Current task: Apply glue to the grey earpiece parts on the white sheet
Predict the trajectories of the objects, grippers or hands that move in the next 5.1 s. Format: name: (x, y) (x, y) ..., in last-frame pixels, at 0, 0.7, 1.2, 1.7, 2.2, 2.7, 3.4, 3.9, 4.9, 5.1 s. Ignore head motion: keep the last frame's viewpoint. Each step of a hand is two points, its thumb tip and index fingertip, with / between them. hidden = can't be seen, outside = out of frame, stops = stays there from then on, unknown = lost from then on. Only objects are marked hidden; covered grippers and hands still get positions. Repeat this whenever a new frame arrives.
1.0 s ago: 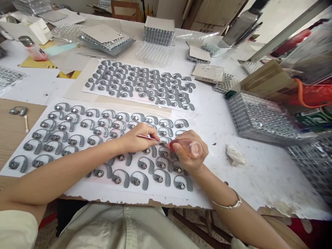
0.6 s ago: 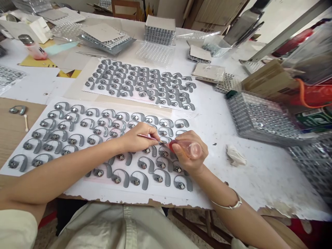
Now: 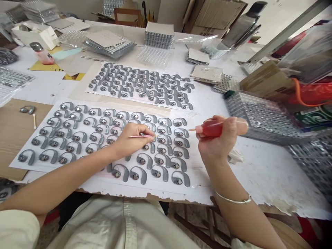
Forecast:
red glue squeeze bottle: (197, 135) (218, 125) (186, 143) (179, 145) (180, 145) (181, 145) (181, 146) (206, 147) (189, 159) (188, 159)
thin pink applicator stick: (141, 136) (151, 171) (153, 176) (154, 176) (154, 176) (154, 176) stops
left hand: (153, 139)/(155, 139) (153, 163)/(161, 163) (157, 166)/(159, 166) (155, 168)/(157, 167) (154, 168)/(157, 167) (156, 165)/(158, 166) (155, 165)/(157, 166) (152, 163)/(154, 165) (151, 165)/(158, 165) (151, 165)/(158, 165)

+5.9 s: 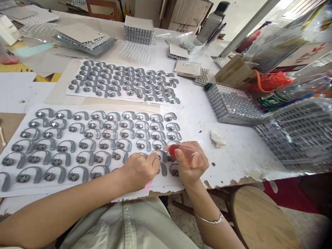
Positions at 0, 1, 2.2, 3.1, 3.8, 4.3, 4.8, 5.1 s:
red glue squeeze bottle: (183, 154) (183, 157) (182, 159) (183, 159) (180, 158) (196, 154) (221, 154) (199, 152)
thin pink applicator stick: (152, 173) (149, 166) (145, 159) (145, 158) (144, 157) (143, 156) (140, 169) (142, 180)
left hand: (151, 162)/(154, 163) (148, 159)/(152, 160) (150, 155)/(154, 155) (151, 155)/(154, 156) (152, 154)/(154, 154) (151, 155)/(154, 154) (149, 162)/(153, 164) (147, 170)/(153, 172)
right hand: (176, 148)/(178, 149) (175, 152)/(178, 151) (176, 153)/(178, 153) (176, 154)/(179, 152) (174, 153)/(177, 151) (195, 150)/(193, 150) (227, 148)/(214, 143) (199, 147)/(197, 140)

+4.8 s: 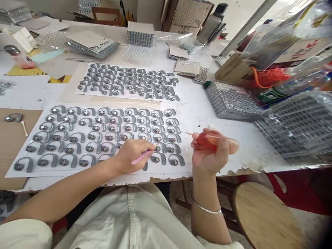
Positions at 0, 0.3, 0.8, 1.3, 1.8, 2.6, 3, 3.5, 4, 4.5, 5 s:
red glue squeeze bottle: (215, 142) (195, 139) (186, 146) (177, 148) (176, 148) (177, 148) (176, 148) (178, 149) (182, 151) stops
thin pink applicator stick: (142, 156) (144, 166) (147, 172) (149, 174) (148, 174) (148, 172) (148, 173) (148, 173) (148, 171) (147, 171) (146, 167)
left hand: (151, 150)/(154, 152) (149, 157)/(154, 159) (150, 161)/(153, 161) (152, 166)/(151, 164) (151, 164)/(152, 164) (150, 163)/(151, 164) (149, 162)/(151, 163) (149, 163)/(151, 163) (149, 161)/(151, 163) (149, 161)/(151, 163) (149, 159)/(153, 161)
right hand: (219, 135)/(209, 133) (194, 134)/(193, 130) (187, 141)/(183, 139) (169, 143)/(170, 145) (168, 143)/(169, 144) (169, 142)/(169, 145) (169, 142)/(168, 146) (170, 142)/(170, 147) (177, 145)/(177, 146) (174, 145)/(174, 146) (174, 145)/(175, 147)

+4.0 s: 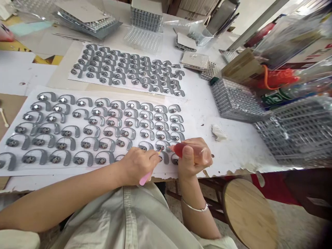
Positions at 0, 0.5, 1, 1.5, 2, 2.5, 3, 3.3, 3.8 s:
red glue squeeze bottle: (190, 152) (188, 151) (189, 153) (189, 154) (189, 154) (188, 156) (187, 157) stops
thin pink applicator stick: (149, 170) (149, 171) (148, 167) (147, 164) (147, 163) (146, 161) (145, 155) stops
left hand: (152, 160)/(153, 162) (152, 160)/(153, 162) (151, 158)/(155, 160) (153, 156)/(156, 158) (153, 157)/(157, 158) (152, 155)/(156, 158) (154, 153)/(157, 155) stops
right hand: (185, 146)/(184, 147) (181, 145)/(181, 146) (181, 145)/(182, 147) (180, 147)/(181, 150) (179, 147)/(180, 150) (179, 149)/(180, 151) (178, 150)/(178, 151) stops

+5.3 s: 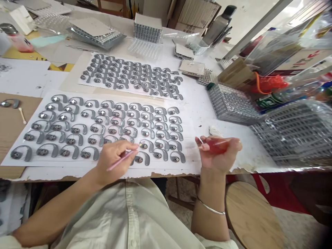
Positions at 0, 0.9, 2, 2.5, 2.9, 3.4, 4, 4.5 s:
red glue squeeze bottle: (219, 145) (181, 147) (185, 156) (180, 155) (181, 155) (182, 156) (182, 157) (186, 160)
thin pink applicator stick: (121, 159) (146, 180) (147, 182) stops
left hand: (137, 152)/(138, 150) (151, 167)/(156, 167) (151, 173)/(156, 170) (152, 173)/(154, 172) stops
right hand: (240, 140)/(214, 142) (176, 142)/(176, 143) (181, 152)/(178, 149) (173, 151)/(172, 150) (174, 151)/(174, 150) (175, 152)/(175, 149) (174, 153)/(175, 152) (181, 157)/(180, 153)

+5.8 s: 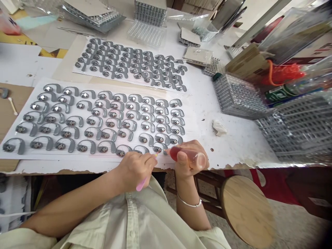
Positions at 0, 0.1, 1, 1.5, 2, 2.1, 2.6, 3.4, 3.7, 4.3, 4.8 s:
red glue squeeze bottle: (187, 156) (187, 156) (197, 166) (189, 161) (188, 161) (188, 161) (186, 161) (189, 163) (185, 161) (183, 160) (235, 154)
thin pink applicator stick: (146, 175) (146, 174) (144, 167) (140, 158) (141, 156) (141, 156) (141, 155) (141, 155) (141, 155) (141, 155) (137, 160)
left hand: (150, 162)/(154, 165) (149, 161)/(153, 165) (149, 159)/(152, 162) (150, 155)/(152, 157) (150, 154)/(151, 156) (150, 154)/(151, 156) (150, 154)/(151, 156) (150, 154)/(152, 156) (150, 154)/(152, 156) (150, 154)/(152, 156) (148, 156)/(151, 156)
right hand: (178, 151)/(179, 150) (178, 152)/(180, 150) (194, 165)/(192, 156) (185, 158)/(185, 153) (184, 158)/(184, 153) (183, 158)/(184, 153) (182, 159)/(183, 153) (185, 163)/(183, 155) (180, 160)/(180, 153) (178, 160)/(178, 153) (264, 158)/(230, 146)

